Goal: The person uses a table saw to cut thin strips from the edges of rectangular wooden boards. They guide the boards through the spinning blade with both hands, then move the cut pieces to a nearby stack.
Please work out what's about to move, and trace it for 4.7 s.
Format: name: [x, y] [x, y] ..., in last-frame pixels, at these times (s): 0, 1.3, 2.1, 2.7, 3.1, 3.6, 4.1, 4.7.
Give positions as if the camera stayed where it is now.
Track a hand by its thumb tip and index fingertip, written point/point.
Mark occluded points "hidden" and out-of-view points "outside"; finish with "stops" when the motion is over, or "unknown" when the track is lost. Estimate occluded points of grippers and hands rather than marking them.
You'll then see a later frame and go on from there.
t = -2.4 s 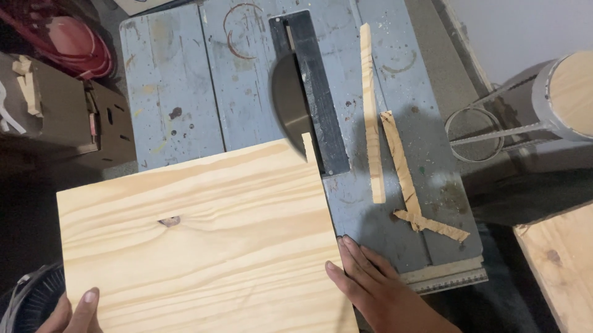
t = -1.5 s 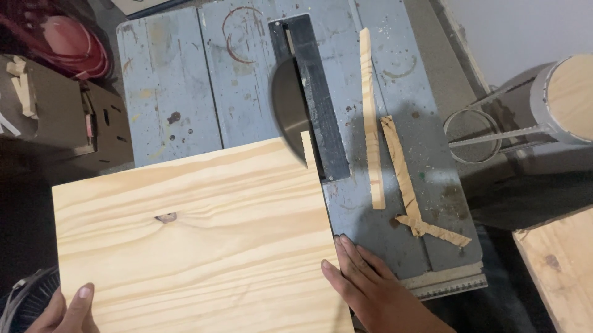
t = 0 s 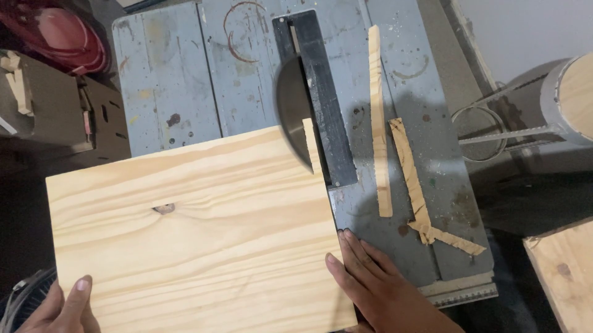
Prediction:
wide pine board with a dark knot: [195, 243] [193, 233] [192, 226] [192, 218] [190, 211] [190, 204] [187, 205] [189, 201]
left hand: [89, 283]/[84, 267] [82, 272]/[85, 266] [80, 261]/[94, 270] [90, 254]/[80, 237] [84, 254]/[78, 241] [82, 241]/[91, 243] [101, 251]/[85, 235] [98, 248]/[77, 229]
right hand: [339, 332]/[326, 262] [336, 305]/[327, 256] [349, 288]/[328, 250] [339, 286]/[326, 243] [337, 285]/[328, 241] [339, 281]/[328, 243] [344, 288]/[333, 255] [343, 283]/[335, 249]

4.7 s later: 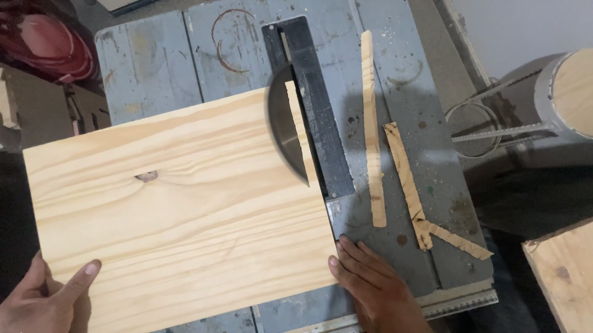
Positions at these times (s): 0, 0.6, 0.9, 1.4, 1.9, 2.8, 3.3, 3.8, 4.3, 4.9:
wide pine board with a dark knot: [180, 214] [177, 207] [177, 203] [176, 195] [174, 188] [173, 176] [174, 172] [173, 171] [172, 164] [170, 157]
left hand: [88, 265]/[64, 247] [93, 257]/[71, 240] [91, 255]/[69, 237] [90, 241]/[71, 217] [88, 233]/[74, 216] [86, 233]/[69, 213] [38, 226]/[32, 243] [78, 227]/[51, 251] [86, 210]/[57, 238] [83, 199]/[56, 226]
right hand: [341, 291]/[331, 258] [336, 290]/[328, 255] [336, 278]/[329, 257] [334, 278]/[329, 254] [331, 268]/[327, 251] [329, 253]/[326, 242] [315, 243]/[318, 243] [274, 259]/[278, 237] [273, 261]/[277, 234] [275, 251]/[275, 229]

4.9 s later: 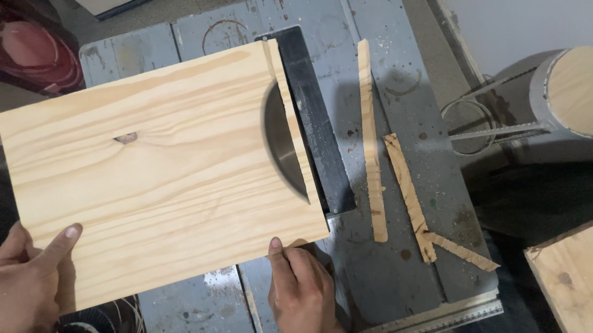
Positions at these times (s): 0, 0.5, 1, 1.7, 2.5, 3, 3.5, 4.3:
wide pine board with a dark knot: [162, 176] [162, 169] [161, 163] [160, 156] [159, 152] [158, 151] [156, 149] [154, 145]
left hand: [72, 224]/[43, 255] [69, 222]/[32, 259] [63, 212]/[27, 252] [65, 209]/[32, 243] [69, 205]/[34, 235] [67, 198]/[31, 236] [65, 194]/[24, 235] [61, 192]/[21, 238]
right hand: [275, 267]/[274, 246] [276, 260]/[268, 243] [273, 254]/[265, 236] [269, 245]/[265, 227] [266, 241]/[262, 222] [266, 239]/[261, 221] [269, 234]/[259, 218] [266, 230]/[258, 211]

